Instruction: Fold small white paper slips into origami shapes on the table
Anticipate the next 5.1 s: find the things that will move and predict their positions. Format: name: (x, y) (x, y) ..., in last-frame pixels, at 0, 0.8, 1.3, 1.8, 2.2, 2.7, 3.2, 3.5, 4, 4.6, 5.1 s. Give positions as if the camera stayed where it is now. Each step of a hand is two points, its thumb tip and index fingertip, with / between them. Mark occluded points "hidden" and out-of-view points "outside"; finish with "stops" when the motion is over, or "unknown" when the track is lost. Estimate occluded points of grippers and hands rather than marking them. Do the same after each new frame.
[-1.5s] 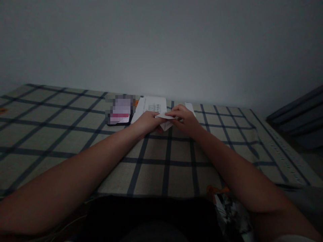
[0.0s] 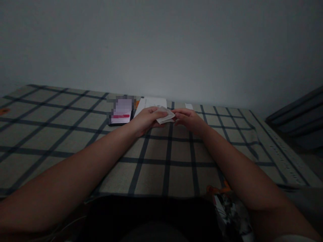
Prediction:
folded white origami paper: (166, 116) (167, 120) (168, 121) (168, 120) (169, 120) (166, 120) (168, 123) (168, 125) (168, 126) stops
left hand: (169, 113)/(169, 114) (171, 121)/(171, 115) (170, 121)/(169, 110) (169, 123)/(169, 109) (170, 122)/(169, 109) (169, 121)/(167, 110) (171, 117)/(169, 116) (171, 117)/(169, 119) (170, 115)/(169, 117) (170, 115)/(168, 117) (169, 113)/(167, 116)
right hand: (175, 115)/(169, 114) (169, 122)/(168, 116) (169, 119)/(168, 117) (169, 118)/(167, 117) (169, 117)/(167, 116) (168, 119)/(168, 116) (169, 118)/(170, 119) (168, 120)/(168, 121) (169, 119)/(171, 121) (168, 120)/(172, 123) (168, 121)/(171, 123)

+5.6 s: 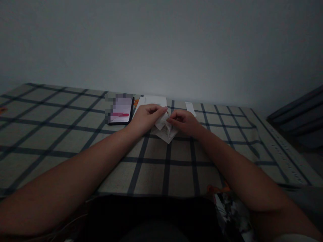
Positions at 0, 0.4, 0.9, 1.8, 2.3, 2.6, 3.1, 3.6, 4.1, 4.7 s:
folded white origami paper: (166, 126) (167, 124) (168, 116) (168, 117) (167, 117) (167, 116) (167, 117) (166, 120) stops
left hand: (168, 109)/(166, 115) (169, 112)/(166, 116) (168, 113)/(169, 111) (170, 116)/(169, 116) (169, 114)/(167, 118) (169, 114)/(168, 117) (170, 117)/(168, 118) (169, 119)/(166, 120) stops
right hand: (167, 121)/(171, 123) (168, 118)/(168, 119) (172, 113)/(172, 115) (170, 115)/(171, 116) (170, 116)/(171, 117) stops

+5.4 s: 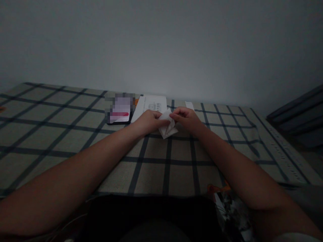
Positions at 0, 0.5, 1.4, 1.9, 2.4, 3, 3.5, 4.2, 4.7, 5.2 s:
folded white origami paper: (168, 124) (168, 126) (167, 126) (167, 128) (167, 128) (167, 128) (166, 128) (167, 129) (166, 118) (166, 117)
left hand: (170, 123)/(166, 125) (171, 124)/(167, 127) (171, 125)/(167, 127) (173, 126)/(167, 129) (173, 127)/(167, 130) (173, 125)/(167, 130) (173, 126)/(166, 130) (174, 127)/(165, 132) (169, 112)/(166, 119) (170, 114)/(167, 116)
right hand: (170, 116)/(172, 119) (169, 116)/(172, 119) (171, 116)/(172, 120) (169, 117)/(172, 119) (169, 118)/(172, 119) (168, 119)/(170, 121) (169, 117)/(170, 120) (174, 109)/(175, 116) (170, 115)/(171, 116) (170, 115)/(170, 115)

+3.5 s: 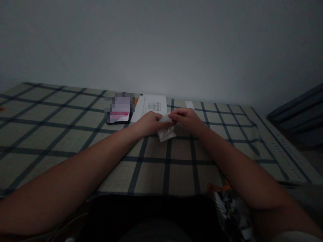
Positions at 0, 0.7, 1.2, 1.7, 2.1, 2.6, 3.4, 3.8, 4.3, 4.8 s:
folded white origami paper: (166, 128) (167, 128) (166, 117) (166, 116) (166, 116) (166, 116) (165, 117) (166, 117) (166, 116) (166, 113)
left hand: (173, 125)/(166, 129) (174, 126)/(165, 131) (169, 112)/(166, 118) (169, 113)/(167, 116) (168, 111)/(167, 117) unknown
right hand: (169, 116)/(170, 120) (173, 108)/(175, 116) (169, 114)/(171, 115) (170, 115)/(170, 114) (170, 114)/(171, 115) (170, 114)/(170, 114) (168, 117)/(168, 121) stops

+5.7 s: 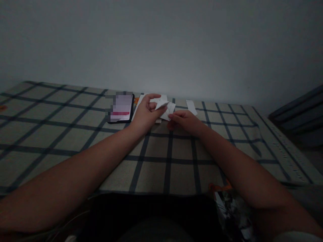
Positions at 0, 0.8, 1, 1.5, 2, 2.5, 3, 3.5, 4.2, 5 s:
folded white origami paper: (166, 110) (166, 110) (165, 110) (163, 107) (166, 111) (168, 115) (168, 117) (169, 116) (170, 122) (169, 122)
left hand: (168, 109)/(160, 98) (169, 112)/(162, 98) (169, 112)/(162, 98) (167, 109)/(160, 97) (168, 110)/(162, 99) (170, 112)/(165, 102) (170, 114)/(166, 102) (169, 112)/(167, 103) (171, 118)/(170, 118) (170, 117)/(170, 118)
right hand: (168, 115)/(168, 124) (168, 116)/(169, 123) (168, 117)/(169, 124) (168, 117)/(169, 123) (169, 118)/(171, 126) (170, 115)/(171, 123) (171, 113)/(172, 119) (173, 112)/(175, 116) (170, 116)/(171, 117) (170, 117)/(172, 117)

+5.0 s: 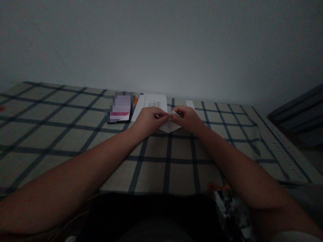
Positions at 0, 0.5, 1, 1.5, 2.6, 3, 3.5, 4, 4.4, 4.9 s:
folded white origami paper: (169, 122) (168, 117) (169, 116) (172, 113) (171, 116) (171, 114) (172, 114) (170, 118) stops
left hand: (169, 117)/(169, 119) (165, 112)/(165, 112) (164, 111)/(164, 112) (170, 109)/(168, 102) (170, 115)/(167, 112) (164, 104)/(167, 109) (171, 111)/(172, 114) (171, 114)/(169, 113) (171, 114)/(166, 114) (171, 115)/(169, 116)
right hand: (170, 117)/(172, 118) (177, 113)/(176, 115) (180, 110)/(180, 111) (174, 111)/(177, 112) (171, 113)/(174, 115) (173, 111)/(173, 113) (173, 111)/(174, 115) (171, 114)/(172, 117) (172, 112)/(172, 115) (172, 112)/(174, 115)

